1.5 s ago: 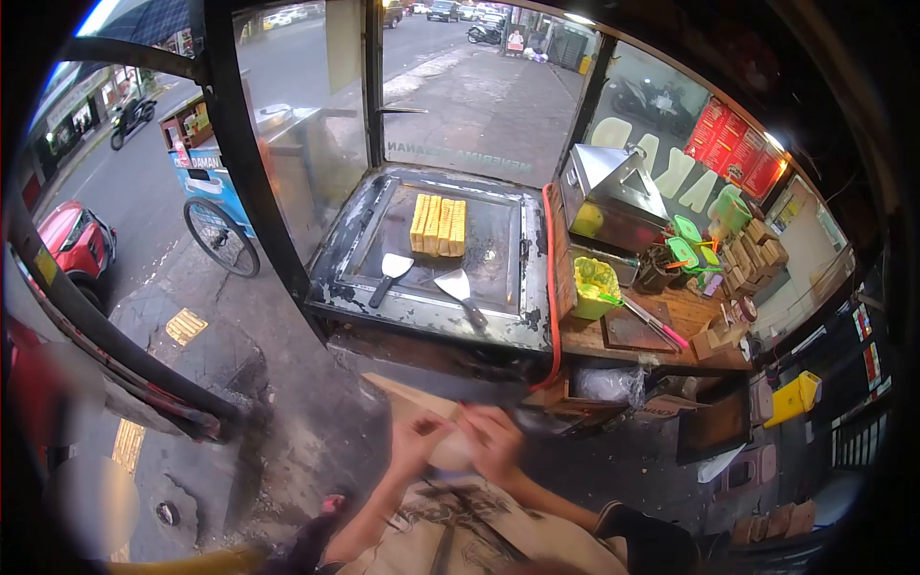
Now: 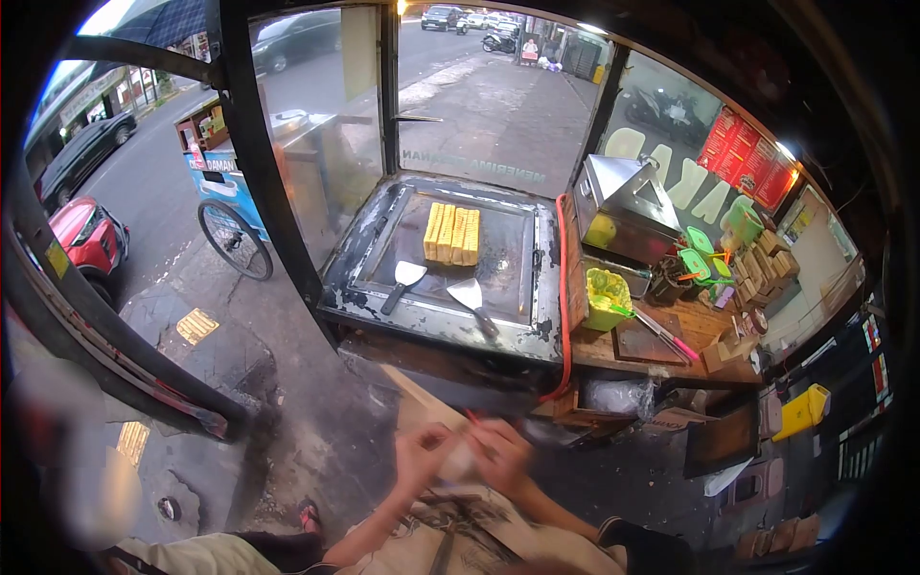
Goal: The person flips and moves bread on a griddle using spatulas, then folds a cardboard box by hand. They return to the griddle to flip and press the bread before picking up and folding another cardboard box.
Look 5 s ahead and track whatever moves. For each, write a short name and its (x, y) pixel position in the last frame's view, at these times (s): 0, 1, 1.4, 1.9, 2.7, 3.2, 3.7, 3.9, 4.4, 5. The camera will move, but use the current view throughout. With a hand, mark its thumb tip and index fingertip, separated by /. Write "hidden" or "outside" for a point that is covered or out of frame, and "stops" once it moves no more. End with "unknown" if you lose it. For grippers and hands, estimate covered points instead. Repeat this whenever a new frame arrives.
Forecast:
brown cardboard food box: (436, 414) (415, 423) (409, 414) (462, 428) (476, 440) (474, 440) (477, 440) (471, 437) (474, 435) (493, 439)
left hand: (457, 437)/(452, 437) (445, 443)/(440, 439) (446, 444)/(442, 427) (391, 430)/(361, 405) (427, 461)/(433, 457) (427, 472)/(424, 466) (438, 475)/(435, 468) (445, 481)/(438, 476) (455, 483)/(443, 470) (447, 474)/(441, 461)
right hand: (471, 436)/(475, 433) (457, 439)/(463, 432) (445, 428)/(453, 422) (531, 388)/(535, 385) (456, 484)/(455, 480) (437, 478)/(437, 478) (440, 479)/(441, 474) (444, 481)/(442, 480) (443, 488)/(441, 477) (448, 447)/(458, 442)

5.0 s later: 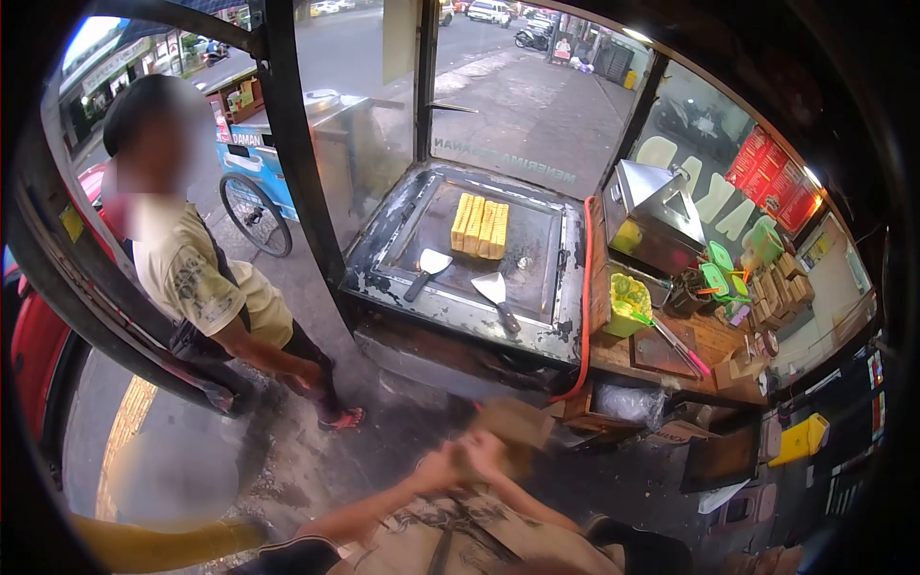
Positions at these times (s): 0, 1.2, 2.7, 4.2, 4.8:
brown cardboard food box: (506, 436) (505, 426) (516, 462) (534, 361) (586, 337)
left hand: (457, 467)/(452, 453) (472, 442)/(470, 437) (472, 441)/(475, 432) (547, 360)/(548, 357) (598, 329)/(597, 326)
right hand: (461, 440)/(470, 436) (478, 440)/(485, 421) (466, 451)/(471, 432) (556, 355)/(560, 352) (622, 330)/(621, 323)

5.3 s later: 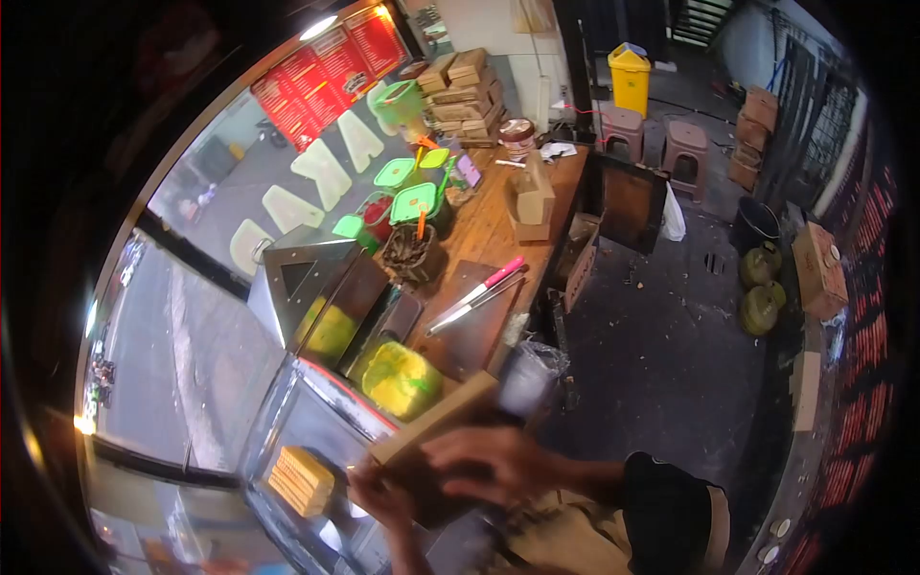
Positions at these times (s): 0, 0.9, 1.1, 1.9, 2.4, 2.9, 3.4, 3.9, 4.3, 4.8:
brown cardboard food box: (438, 443) (477, 428) (516, 345) (559, 223) (487, 213) stops
ridged toasted bread loaf: (295, 486) (295, 486) (295, 486) (295, 486) (295, 486) (295, 486) (295, 486) (296, 492) (310, 493) (324, 499)
black-handled metal spatula: (335, 542) (335, 542) (335, 542) (335, 542) (335, 542) (335, 542) (338, 547) (297, 528) (310, 534) (347, 539)
wide metal spatula with brown handle: (367, 506) (367, 506) (367, 506) (367, 506) (367, 506) (367, 506) (365, 507) (329, 484) (343, 475) (355, 491)
left hand: (379, 468)/(372, 465) (413, 419)/(402, 416) (405, 442)/(389, 438) (440, 564)/(437, 558) outside/(433, 572) outside (361, 570)/(344, 567) (299, 547)/(297, 545) (315, 558)/(308, 553) (350, 565)/(351, 561)
right hand: (455, 491)/(441, 450) (548, 386)/(548, 382) (587, 325)/(580, 342) (589, 225)/(591, 234) (503, 204)/(512, 191) (392, 516)/(389, 502) (384, 511)/(367, 496) (334, 500)/(337, 492) (347, 488)/(352, 482) (364, 496)/(368, 487)

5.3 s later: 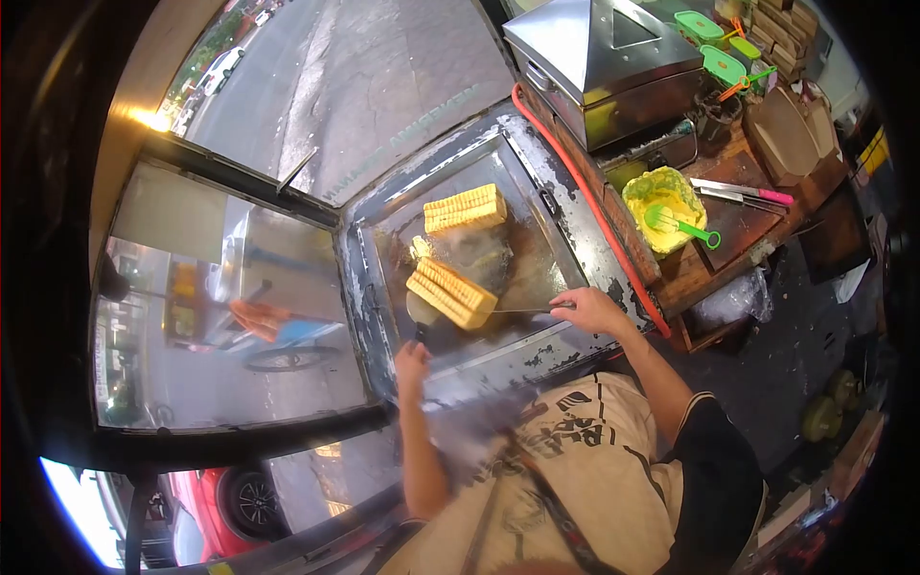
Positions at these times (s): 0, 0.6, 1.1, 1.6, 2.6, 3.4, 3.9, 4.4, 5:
ridged toasted bread loaf: (451, 293) (413, 297) (413, 300) (403, 290) (429, 281) (427, 259) stops
ridged toasted bread loaf: (464, 211) (464, 211) (461, 227) (475, 267) (457, 264) (450, 239) stops
black-handled metal spatula: (421, 319) (389, 330) (386, 301) (439, 297) (411, 317) (437, 336) (433, 377) (410, 423) (400, 438)
wide metal spatula with brown handle: (520, 310) (447, 298) (504, 222) (511, 279) (488, 273) (500, 284) (396, 266) (430, 344) (428, 343)
left hand: (423, 344)/(420, 338) (385, 345)/(381, 338) (383, 322)/(379, 315) (429, 321)/(429, 319) (414, 345)/(405, 334) (435, 374)/(430, 364) (437, 419)/(435, 410) (419, 459)/(417, 450) (410, 473)/(409, 465)
right hand: (557, 311)/(555, 299) (484, 302)/(474, 287) (517, 216)/(526, 219) (527, 293)/(525, 276) (496, 292)/(500, 293) (509, 310)/(515, 304) (381, 285)/(384, 273) (413, 346)/(419, 341) (424, 363)/(425, 356)

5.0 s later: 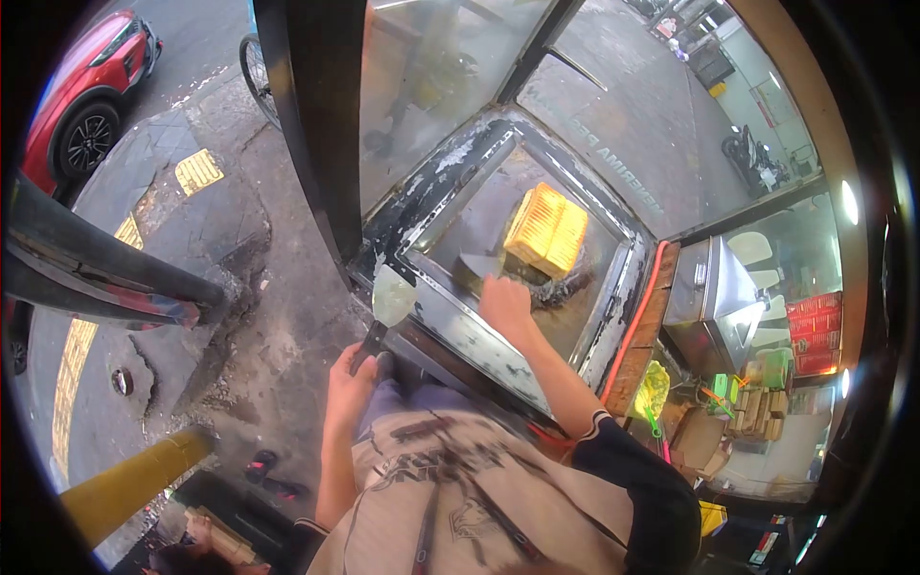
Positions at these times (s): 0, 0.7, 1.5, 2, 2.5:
black-handled metal spatula: (387, 310) (445, 309) (483, 340) (509, 361) (553, 343)
wide metal spatula with brown handle: (482, 272) (599, 339) (599, 317) (599, 321) (600, 325)
left hand: (374, 359)/(373, 347) (426, 359)/(417, 343) (475, 394)/(460, 376) (490, 405)/(480, 404) (531, 370)/(525, 370)
right hand: (489, 290)/(492, 286) (598, 351)/(592, 342) (587, 339)/(590, 328) (579, 318)/(575, 315) (591, 342)/(597, 333)

